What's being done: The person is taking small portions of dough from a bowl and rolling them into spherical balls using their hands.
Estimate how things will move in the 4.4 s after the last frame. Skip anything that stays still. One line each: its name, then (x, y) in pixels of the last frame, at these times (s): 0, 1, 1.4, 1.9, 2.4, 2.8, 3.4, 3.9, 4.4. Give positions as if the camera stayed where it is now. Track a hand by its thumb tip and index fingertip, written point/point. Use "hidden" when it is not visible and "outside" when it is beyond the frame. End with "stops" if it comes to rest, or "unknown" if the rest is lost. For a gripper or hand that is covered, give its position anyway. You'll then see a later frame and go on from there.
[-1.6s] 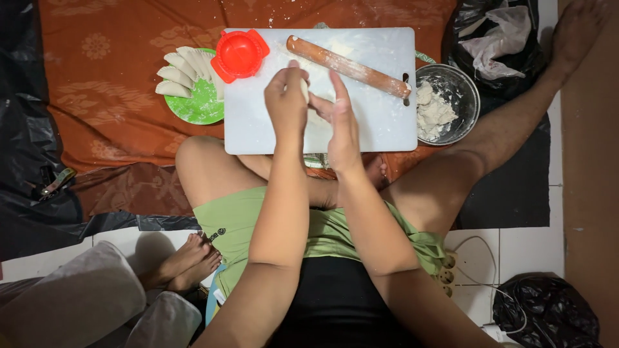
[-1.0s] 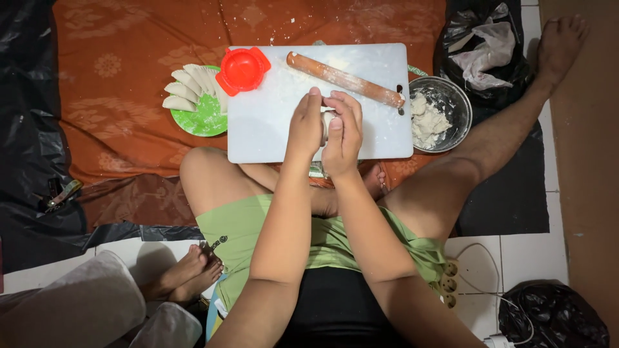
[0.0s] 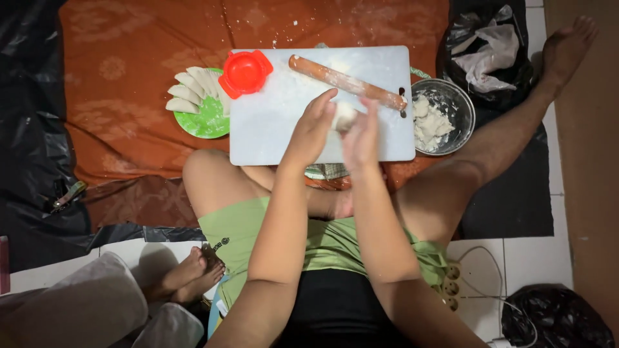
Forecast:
white dough ball: (343, 116) (363, 132) (326, 111) (283, 126) (317, 129) (320, 123) (325, 111) (320, 116) (314, 110)
left hand: (329, 104)/(336, 93) (333, 103)/(319, 108) (339, 101)/(332, 82) (255, 89)/(284, 116) (314, 106)/(307, 97) (296, 92)/(312, 102) (315, 103)/(319, 92) (292, 93)/(318, 111) (315, 99)/(314, 92)
right hand: (380, 105)/(361, 98) (349, 114)/(359, 126) (357, 111)/(346, 97) (307, 145)/(313, 119) (305, 142)/(318, 106) (317, 139)/(328, 113) (325, 128)/(334, 108) (317, 125)/(328, 112) (320, 118)/(324, 102)

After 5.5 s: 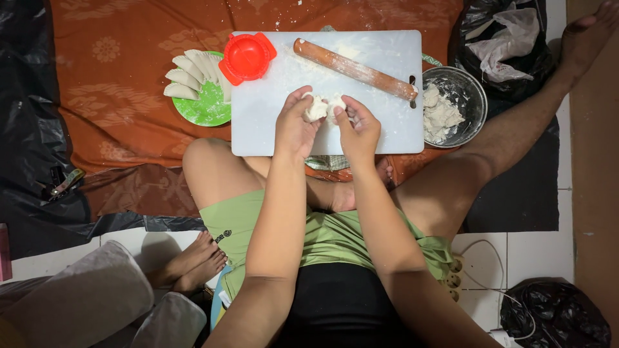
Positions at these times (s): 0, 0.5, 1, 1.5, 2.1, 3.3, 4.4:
white dough ball: (319, 107) (328, 99) (337, 99) (330, 97) (316, 111) (332, 110) (332, 111)
left hand: (307, 95)/(308, 87) (331, 99)/(324, 83) (338, 99)/(336, 79) (323, 91)/(320, 75) (305, 81)/(312, 95) (316, 103)/(323, 98) (321, 107)/(326, 92)
right hand: (338, 109)/(343, 99) (338, 107)/(343, 96) (351, 104)/(350, 95) (353, 102)/(348, 92) (351, 103)/(349, 94) (328, 118)/(338, 99) (332, 118)/(335, 100)

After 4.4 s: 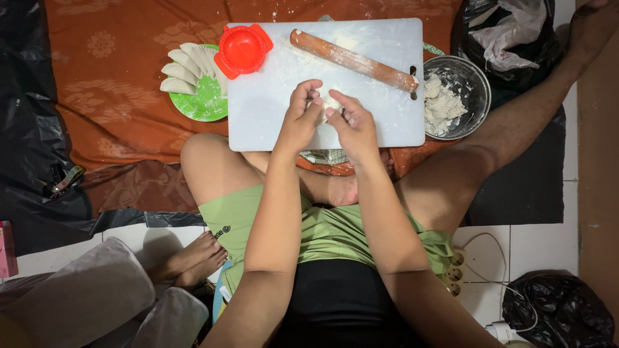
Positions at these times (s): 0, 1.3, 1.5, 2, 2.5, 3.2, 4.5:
white dough ball: (329, 104) (332, 101) (335, 101) (315, 93) (293, 106) (309, 112) (318, 115)
left hand: (318, 101)/(322, 85) (330, 109)/(323, 90) (332, 109)/(331, 91) (306, 93)/(311, 76) (281, 96)/(284, 87) (283, 95)/(304, 95) (304, 92)/(321, 102)
right hand: (329, 112)/(332, 93) (340, 108)/(346, 90) (347, 107)/(354, 88) (360, 102)/(361, 84) (319, 126)/(305, 108) (313, 143)/(316, 113) (442, 107)/(445, 102)

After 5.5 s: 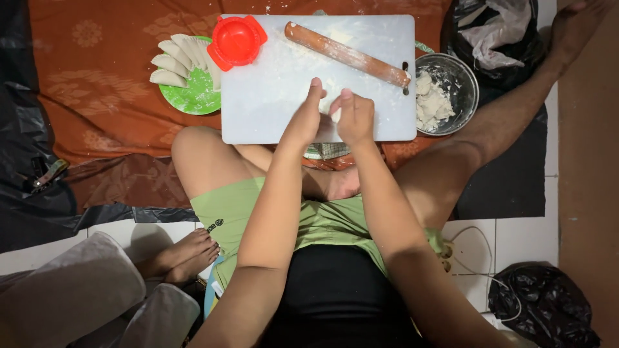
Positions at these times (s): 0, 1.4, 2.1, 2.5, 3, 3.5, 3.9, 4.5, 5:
white dough ball: (336, 112) (373, 95) hidden hidden (312, 83) (302, 98) (363, 104) (305, 92) (336, 100)
left hand: (318, 77)/(325, 90) (334, 73)/(317, 64) (311, 63)/(314, 87) (334, 67)/(339, 66) (321, 81)/(320, 71) (271, 64)/(305, 97) (309, 67)/(324, 72) (293, 65)/(305, 79) (302, 64)/(338, 67)
right hand: (350, 88)/(331, 114) (367, 80)/(367, 88) (368, 90)/(340, 70) (364, 83)/(352, 93) (365, 70)/(335, 55) (348, 79)/(320, 72) (392, 70)/(360, 104) (375, 71)/(329, 70) (354, 86)/(342, 74)

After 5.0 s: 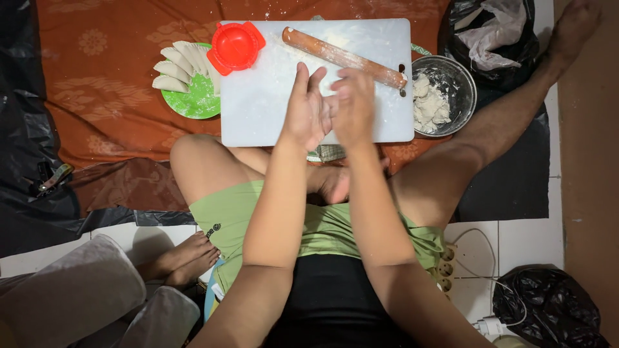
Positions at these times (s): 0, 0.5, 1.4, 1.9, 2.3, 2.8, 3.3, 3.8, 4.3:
white dough ball: (330, 101) (359, 107) hidden hidden (301, 91) (370, 109) (314, 91) (322, 103) (370, 117)
left hand: (294, 68)/(331, 69) (343, 77)/(349, 73) (319, 65)/(333, 63) (349, 81)/(358, 79) (318, 69)/(310, 88) (337, 81)/(344, 78) (325, 83)/(315, 68) (296, 74)/(326, 95) (347, 90)/(342, 77)
right hand: (346, 87)/(335, 76) (403, 82)/(367, 84) (353, 85)/(339, 87) (381, 78)/(342, 77) (359, 80)/(340, 75) (388, 88)/(368, 100) (385, 84)/(349, 57) (368, 100)/(329, 83) (414, 91)/(380, 91)

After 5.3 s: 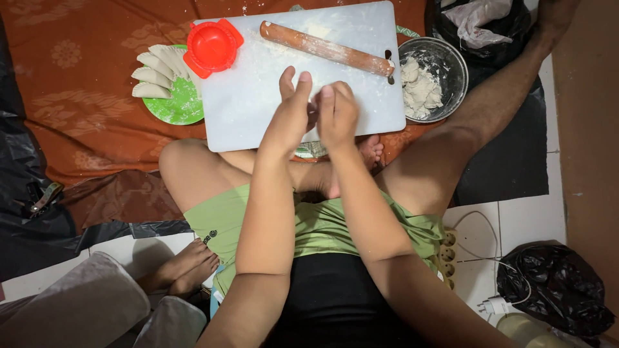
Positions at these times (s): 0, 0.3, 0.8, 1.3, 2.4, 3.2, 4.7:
white dough ball: (348, 108) (345, 108) (266, 93) hidden (286, 100) (319, 98) hidden
left hand: (305, 74)/(293, 71) (302, 76)/(304, 64) (230, 73)/(263, 77) (284, 69)/(319, 70) (268, 66)/(288, 89) (315, 76)/(314, 68) (266, 75)/(281, 93)
right hand: (330, 87)/(313, 109) (364, 76)/(350, 103) (341, 84)/(299, 70) (336, 93)/(325, 89) (317, 94)/(291, 78) (347, 74)/(327, 63) (328, 84)/(294, 81)

